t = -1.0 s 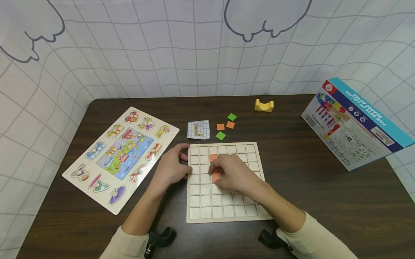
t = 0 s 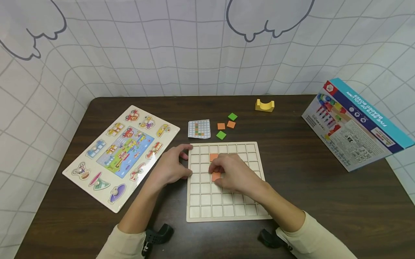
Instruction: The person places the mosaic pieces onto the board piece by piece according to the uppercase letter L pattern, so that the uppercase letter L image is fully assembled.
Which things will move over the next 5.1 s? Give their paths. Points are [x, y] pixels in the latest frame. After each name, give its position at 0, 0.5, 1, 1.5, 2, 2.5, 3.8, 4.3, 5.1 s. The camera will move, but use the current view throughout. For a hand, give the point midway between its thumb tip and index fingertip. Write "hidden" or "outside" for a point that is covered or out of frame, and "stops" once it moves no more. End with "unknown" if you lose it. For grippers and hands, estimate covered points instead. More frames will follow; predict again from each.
right hand: [213, 176] [212, 176] [212, 176] [215, 171] [218, 166] [227, 159] [234, 142] [231, 135] [220, 135]

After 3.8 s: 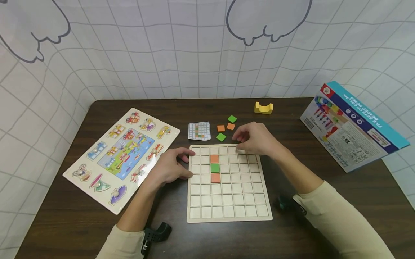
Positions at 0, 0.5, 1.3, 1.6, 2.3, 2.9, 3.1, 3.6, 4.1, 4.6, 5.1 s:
green square tile: [221, 137] [221, 137] [221, 137] [220, 136] [221, 137] [222, 136] [223, 137] [223, 139] [224, 143] [225, 148] [223, 154]
right hand: [234, 144] [231, 137] [220, 137] [219, 137] [219, 137] [221, 137] [221, 138] [222, 140] [222, 143] [222, 149] [221, 155]

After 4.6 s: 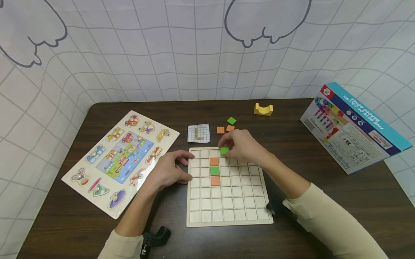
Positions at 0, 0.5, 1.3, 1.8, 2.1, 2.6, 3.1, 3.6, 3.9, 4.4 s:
green square tile: [224, 150] [222, 156] [222, 164] [222, 170] [220, 175] [219, 181] [217, 187] [216, 191] stops
right hand: [222, 151] [221, 157] [220, 165] [218, 171] [217, 176] [217, 182] [215, 187] stops

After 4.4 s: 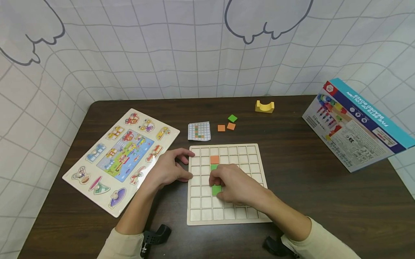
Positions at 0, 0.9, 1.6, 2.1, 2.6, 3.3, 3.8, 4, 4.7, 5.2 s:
right hand: [216, 188] [218, 183] [224, 172] [229, 157] [231, 141] [230, 128] stops

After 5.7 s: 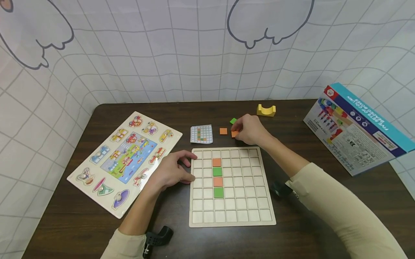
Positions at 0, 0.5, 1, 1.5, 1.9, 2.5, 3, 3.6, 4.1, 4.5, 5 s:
orange square tile: [235, 134] [234, 136] [232, 138] [233, 141] [231, 145] [231, 150] [229, 154] [227, 162] [225, 170] [224, 176] [223, 183]
right hand: [233, 134] [232, 136] [231, 138] [230, 142] [230, 146] [228, 151] [228, 155] [225, 162] [223, 170] [222, 176] [220, 183]

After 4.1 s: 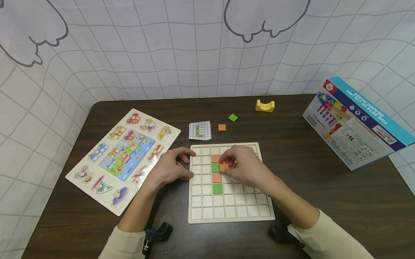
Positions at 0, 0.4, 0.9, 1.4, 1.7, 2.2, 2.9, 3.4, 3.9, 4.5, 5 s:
orange square tile: [224, 167] [223, 173] [221, 180] [219, 189] [219, 194] [218, 199] stops
right hand: [221, 167] [221, 173] [219, 180] [218, 188] [218, 194] [219, 197] [219, 197] [218, 197] [219, 195] [220, 191] [225, 182]

